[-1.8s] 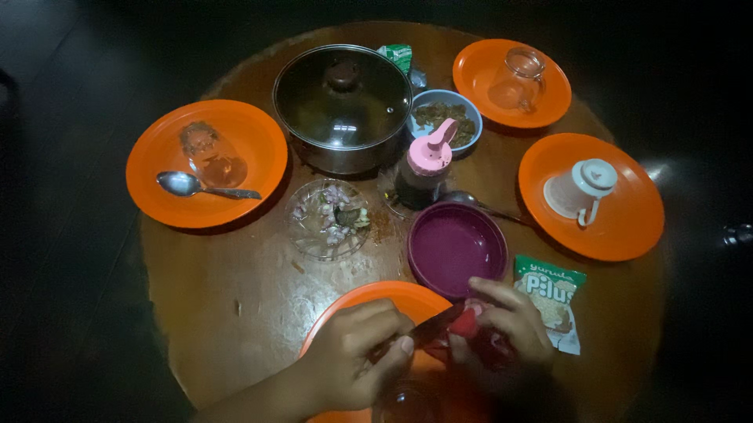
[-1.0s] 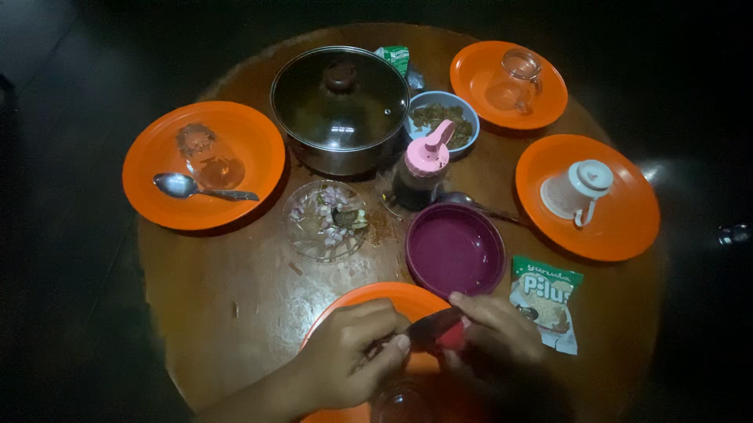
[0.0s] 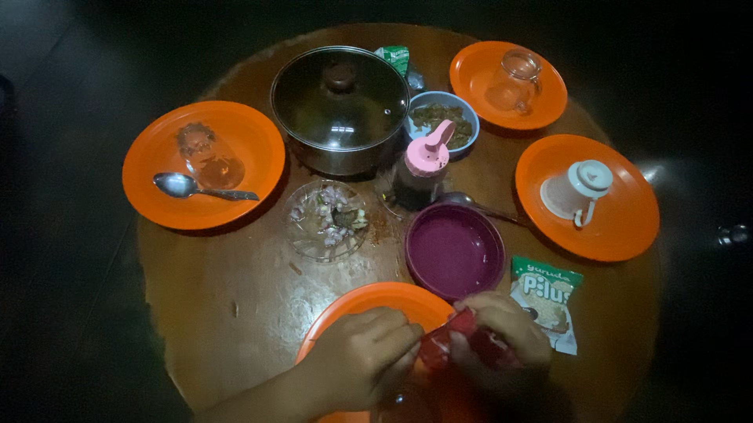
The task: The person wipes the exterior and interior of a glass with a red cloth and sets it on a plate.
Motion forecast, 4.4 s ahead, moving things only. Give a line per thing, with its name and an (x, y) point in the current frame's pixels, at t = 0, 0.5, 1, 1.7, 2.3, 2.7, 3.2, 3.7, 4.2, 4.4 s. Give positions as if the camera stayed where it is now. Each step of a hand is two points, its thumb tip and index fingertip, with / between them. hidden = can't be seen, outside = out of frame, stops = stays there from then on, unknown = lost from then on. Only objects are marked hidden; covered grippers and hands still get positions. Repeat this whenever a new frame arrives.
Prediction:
red cloth: (466, 338) (457, 343) (457, 341) (458, 349) (459, 349) (453, 352) (467, 346) (475, 341) (466, 347) (464, 347)
left hand: (414, 351)/(419, 339) (410, 361)/(426, 333) (407, 368)/(429, 330) (401, 379)/(425, 332) (407, 377)/(429, 330) (405, 375)/(429, 329) (404, 383)/(426, 335) (405, 381)/(434, 341) (394, 377)/(430, 340) (398, 372)/(432, 333)
right hand: (453, 334)/(469, 318) (433, 342)/(457, 328) (435, 346)/(461, 322) (452, 342)/(473, 323) (443, 338)/(466, 319) (433, 348)/(458, 332) (452, 334)/(473, 320) (468, 326)/(481, 314) (459, 337)/(472, 325) (447, 344)/(452, 323)

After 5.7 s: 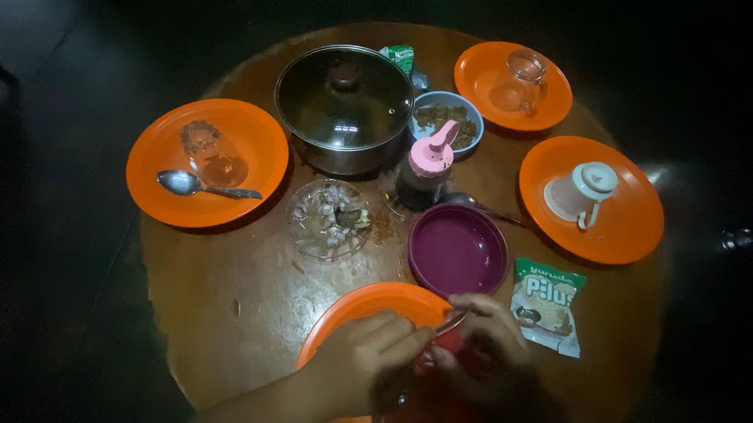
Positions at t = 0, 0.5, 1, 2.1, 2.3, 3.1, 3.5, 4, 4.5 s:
red cloth: (461, 350) (471, 342) (471, 336) (475, 338) (458, 349) (460, 344) (460, 349) (472, 344) (453, 351)
left hand: (407, 371)/(430, 335) (409, 361)/(431, 335) (405, 364)/(431, 331) (417, 361)/(432, 337) (420, 364)/(435, 340) (425, 359)/(428, 349) (428, 363)/(429, 350) (424, 357)/(422, 351) (420, 368)/(425, 349)
right hand: (438, 352)/(455, 329) (454, 342)/(475, 315) (449, 331)/(470, 315) (453, 341)/(480, 324) (428, 346)/(461, 335) (436, 348)/(464, 325) (430, 354)/(461, 336) (447, 348)/(476, 335) (430, 353)/(456, 341)

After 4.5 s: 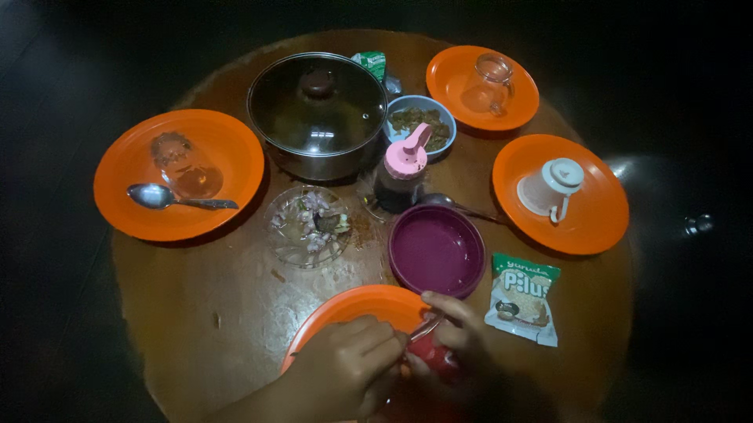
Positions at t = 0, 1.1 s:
red cloth: (433, 350) (457, 331)
right hand: (411, 354)/(435, 340) (437, 331)/(460, 312)

